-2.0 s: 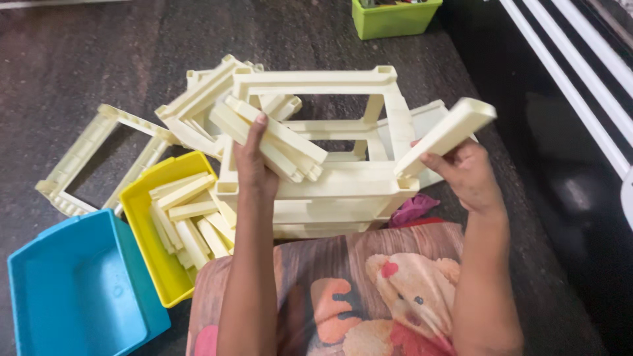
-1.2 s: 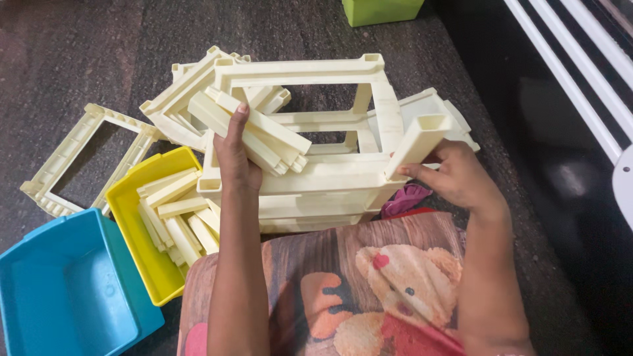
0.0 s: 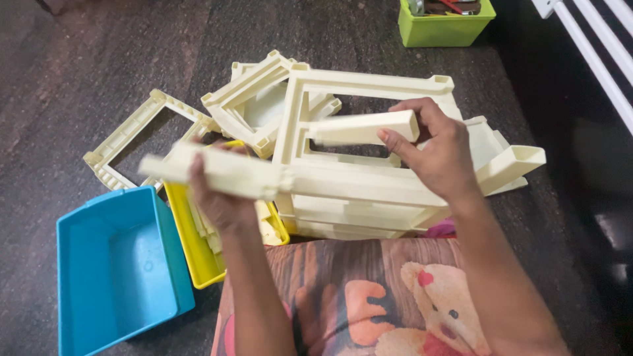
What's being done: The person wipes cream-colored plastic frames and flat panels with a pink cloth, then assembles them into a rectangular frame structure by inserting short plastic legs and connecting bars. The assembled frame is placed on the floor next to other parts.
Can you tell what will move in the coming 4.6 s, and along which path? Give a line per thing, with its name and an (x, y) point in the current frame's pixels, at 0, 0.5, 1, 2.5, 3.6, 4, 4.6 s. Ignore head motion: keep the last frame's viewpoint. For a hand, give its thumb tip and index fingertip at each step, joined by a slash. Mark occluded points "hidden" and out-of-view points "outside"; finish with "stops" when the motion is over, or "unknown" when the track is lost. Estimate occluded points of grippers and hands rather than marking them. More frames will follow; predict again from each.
cream plastic leg: (361, 129) (285, 158) (272, 166) stops
cream plastic leg: (233, 166) (229, 195) (242, 192) (496, 58) (459, 57) (464, 48) (464, 48)
cream plastic leg: (203, 176) (209, 208) (219, 204) (357, 151) (365, 151) (360, 149) (350, 135)
left hand: (200, 162)/(200, 142) (201, 189)/(201, 173) (212, 187)/(212, 167) (361, 134)/(337, 124) (360, 140)/(338, 124) (350, 133)/(335, 119) (333, 126)/(326, 108)
right hand: (382, 137)/(393, 114) (290, 156)/(282, 129) (260, 131)/(251, 129) (458, 76)/(468, 62) (439, 86)/(442, 69) (450, 89)/(466, 64) (356, 153)/(359, 120)

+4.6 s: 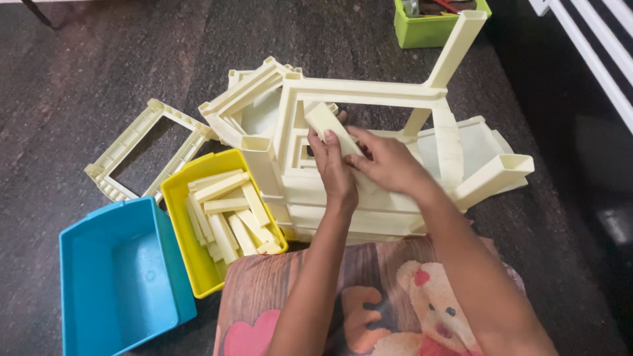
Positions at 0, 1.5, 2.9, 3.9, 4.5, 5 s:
cream plastic leg: (338, 141) (286, 53) stops
cream rectangular plastic frame: (255, 104) (255, 104) (245, 104) (338, 18) (395, 82) (387, 86)
left hand: (323, 133)/(317, 114) (343, 148)/(332, 129) (266, 157)/(250, 140) (259, 165)/(256, 91) (273, 197)/(285, 127) (270, 196)/(278, 124)
right hand: (348, 158)/(350, 126) (305, 90)/(313, 60) (328, 224)/(341, 188) (596, 148)/outside (536, 167)/(540, 122) (523, 167)/(526, 127)

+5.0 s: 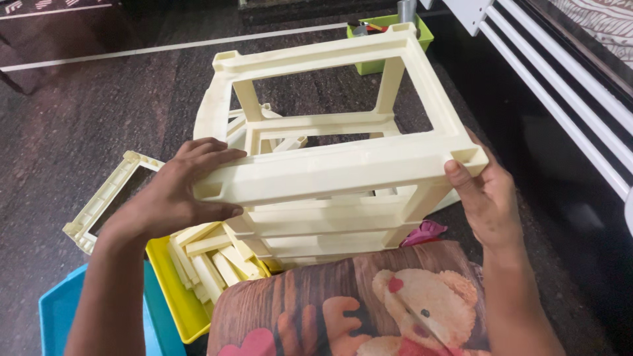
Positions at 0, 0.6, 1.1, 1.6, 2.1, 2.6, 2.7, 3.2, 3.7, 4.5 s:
cream rectangular plastic frame: (331, 109) (331, 102) (328, 101) (321, 103) (327, 102) (326, 95) (326, 94) (325, 97) (324, 96) (316, 97)
left hand: (238, 217)/(241, 152) (234, 202)/(241, 145) (235, 205)/(238, 149) (192, 181)/(206, 163) (193, 173)/(205, 154) (194, 166)/(207, 146) (194, 167)/(207, 144) (189, 163)/(207, 148) (177, 167)/(203, 146) (180, 160)/(203, 142)
right hand: (450, 164)/(453, 130) (452, 163)/(453, 131) (447, 166)/(451, 131) (461, 169)/(466, 134) (463, 159)/(460, 134) (458, 147)/(455, 121) (456, 146)/(453, 119) (453, 151)/(444, 122) (419, 180)/(446, 119) (408, 179)/(438, 128)

